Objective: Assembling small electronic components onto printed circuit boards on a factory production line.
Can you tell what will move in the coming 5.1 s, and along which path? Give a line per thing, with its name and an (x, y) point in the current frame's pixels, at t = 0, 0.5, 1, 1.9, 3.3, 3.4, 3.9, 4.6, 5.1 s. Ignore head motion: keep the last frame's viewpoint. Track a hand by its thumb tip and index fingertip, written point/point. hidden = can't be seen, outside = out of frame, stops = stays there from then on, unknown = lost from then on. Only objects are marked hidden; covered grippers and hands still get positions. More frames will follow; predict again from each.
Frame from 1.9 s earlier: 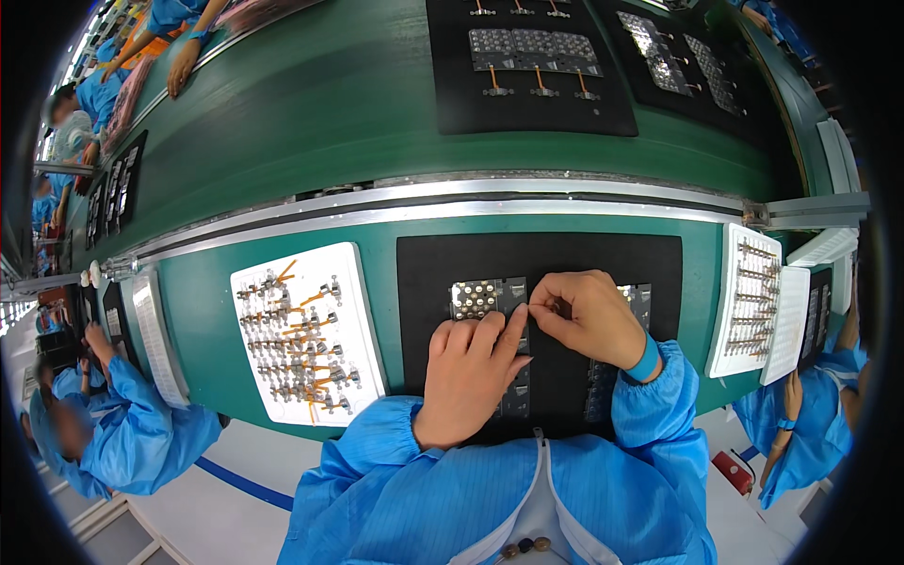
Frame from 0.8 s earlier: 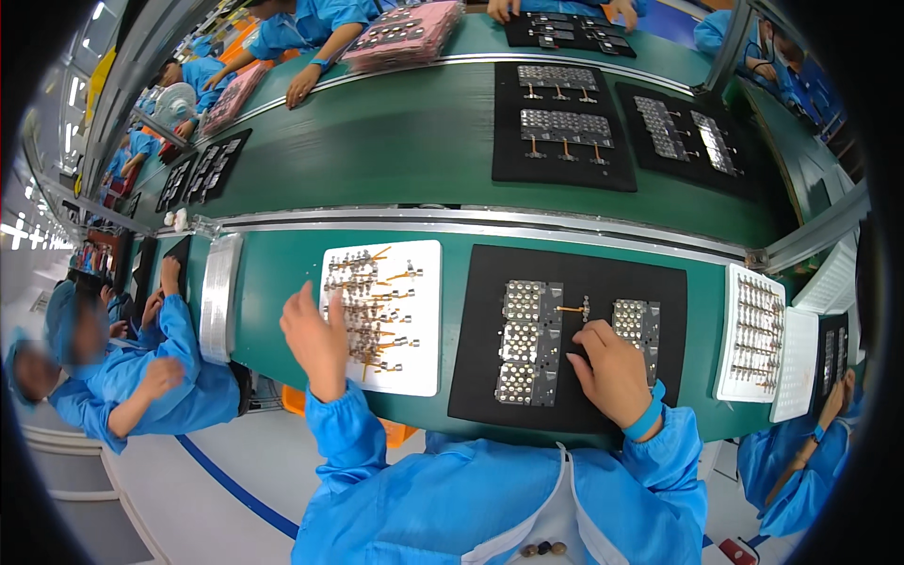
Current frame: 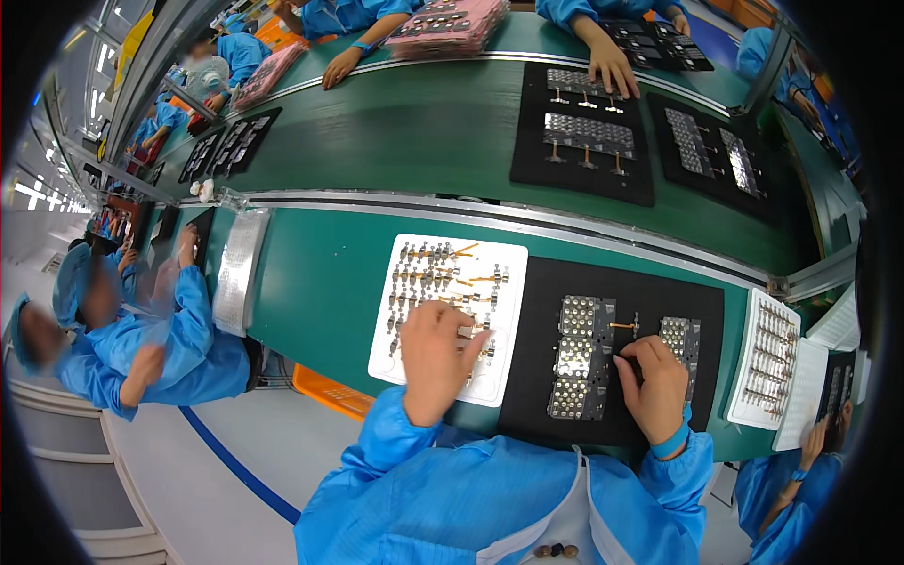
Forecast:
orange flex cable with buttons: hidden (480, 345) (578, 387) (572, 391) (599, 392) (600, 392) (623, 366) (616, 369) (616, 370)
left hand: (477, 332)/(465, 323) (490, 353)/(486, 341) (568, 398)/(564, 378) (562, 394)/(565, 383) (576, 398)/(590, 383) (578, 399)/(592, 383) (584, 393)/(599, 378) stops
right hand: (624, 363)/(631, 357) (584, 380)/(584, 373) (581, 370)/(566, 369) (576, 386)/(559, 393) (596, 403)/(599, 399) (597, 403)/(601, 399) (616, 372)/(620, 372) stops

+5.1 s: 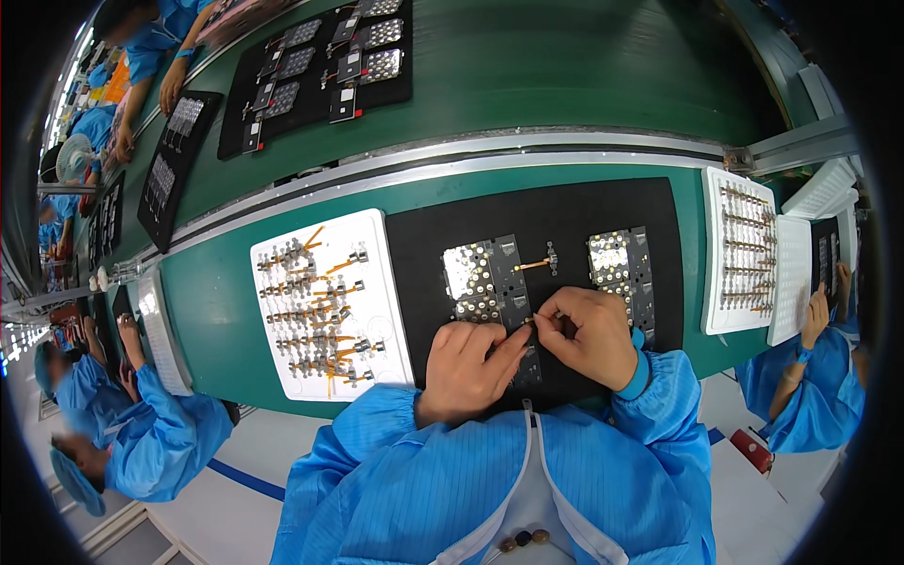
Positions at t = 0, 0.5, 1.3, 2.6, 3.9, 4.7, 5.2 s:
orange flex cable with buttons: hidden hidden hidden (356, 336) (484, 366) (490, 381) (498, 381)
right hand: (542, 319)/(549, 319) (541, 318)/(548, 318) (548, 319)/(557, 293) (505, 371)/(510, 357) (494, 375)/(490, 367) (508, 392)/(501, 382) (512, 387)/(506, 375)

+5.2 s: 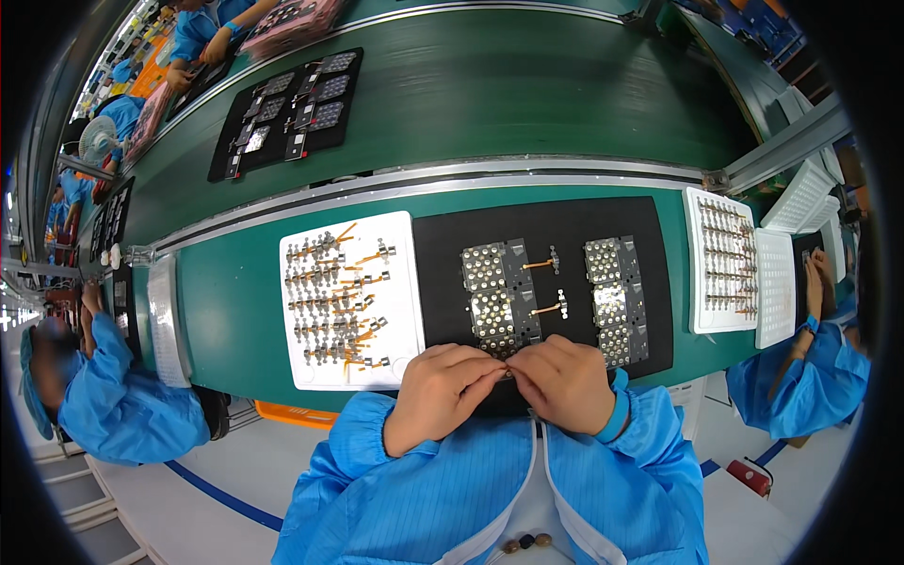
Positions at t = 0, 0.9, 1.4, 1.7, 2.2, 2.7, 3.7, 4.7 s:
orange flex cable with buttons: (507, 370) (562, 344) (549, 358) (549, 357) (549, 358) (550, 358) (557, 354) hidden
left hand: (495, 376)/(498, 365) (524, 380)/(537, 364) stops
right hand: (520, 376)/(515, 363) (562, 346)/(565, 342) (554, 361)/(557, 357) (554, 360)/(558, 357) (552, 361)/(557, 356) (553, 361)/(558, 356) (565, 349)/(572, 328) (530, 352)/(532, 343)

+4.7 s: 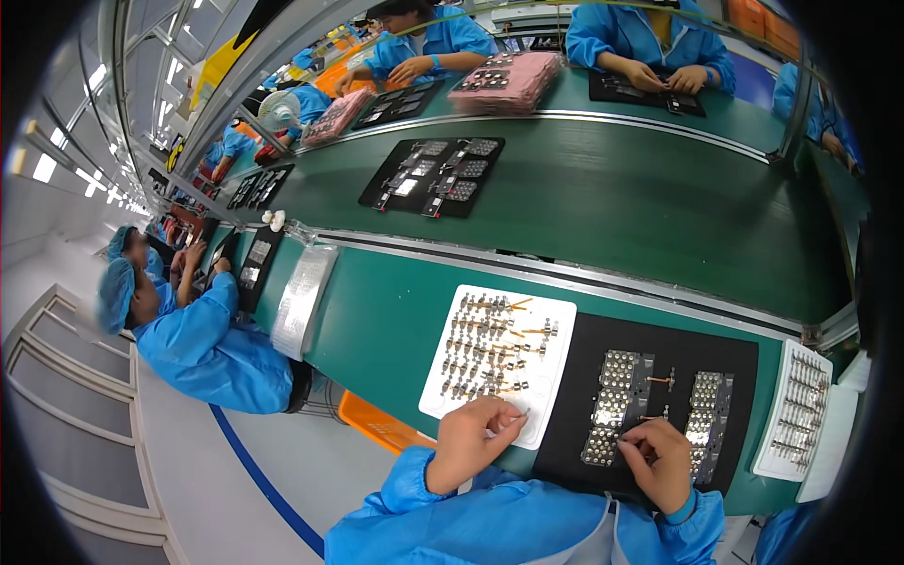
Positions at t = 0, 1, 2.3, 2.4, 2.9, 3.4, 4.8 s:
orange flex cable with buttons: (514, 418) (624, 419) (721, 416) (742, 425) (725, 433) (668, 461) (742, 392)
left hand: (518, 421)/(511, 418) (602, 434)/(605, 424) (517, 378)/(520, 369) (528, 383)/(532, 370) (635, 448)/(645, 428) (639, 476)/(643, 468) (702, 409)/(716, 395)
right hand: (624, 446)/(629, 439) (630, 416)/(623, 411) (719, 420)/(718, 417) (739, 428)/(739, 426) (718, 441)/(720, 436) (657, 484)/(658, 463) (719, 411)/(718, 407)

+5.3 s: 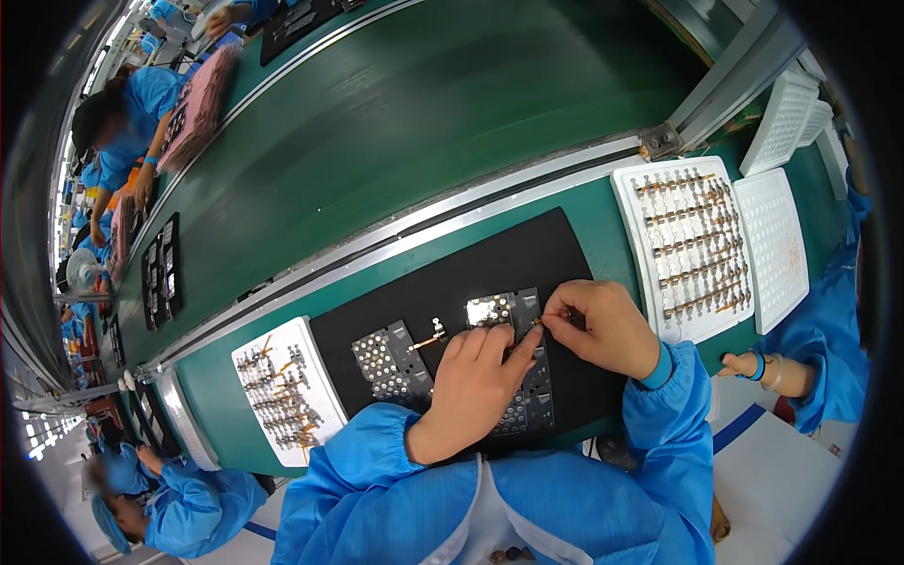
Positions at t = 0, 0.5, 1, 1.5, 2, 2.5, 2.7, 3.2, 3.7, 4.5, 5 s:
orange flex cable with buttons: hidden hidden hidden hidden hidden hidden hidden hidden (264, 381) (432, 396) (430, 395)
left hand: (526, 367)/(539, 330) (526, 368)/(540, 328) (526, 367)/(535, 327) (531, 369)/(537, 321) (535, 356)/(543, 314) (342, 377)/(321, 348) (295, 386)/(276, 376) (301, 375)/(300, 375) (267, 384)/(266, 381) (424, 418)/(430, 401) (426, 419)/(427, 397)

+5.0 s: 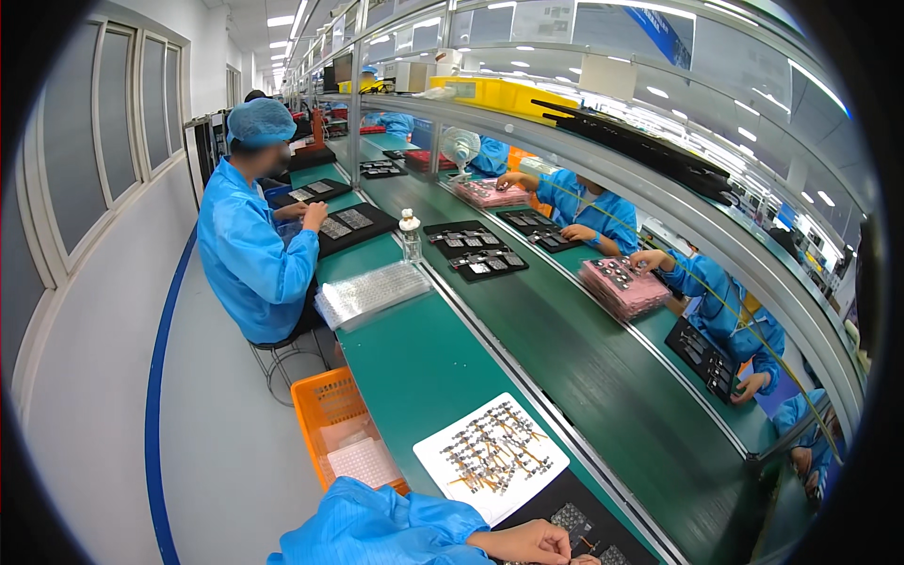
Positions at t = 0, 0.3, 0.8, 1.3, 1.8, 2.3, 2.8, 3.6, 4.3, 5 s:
orange flex cable with buttons: (571, 559) (562, 561) (548, 563) (541, 564) (547, 561) (547, 560) outside outside stops
left hand: (563, 564)/(566, 558) outside/(561, 562) outside/(556, 557) outside/(545, 561) (537, 558)/(553, 551) (532, 557)/(545, 553) outside/(545, 560) outside stops
right hand: (575, 562)/(575, 559) outside outside outside outside/(546, 564) outside/(552, 561) outside outside stops

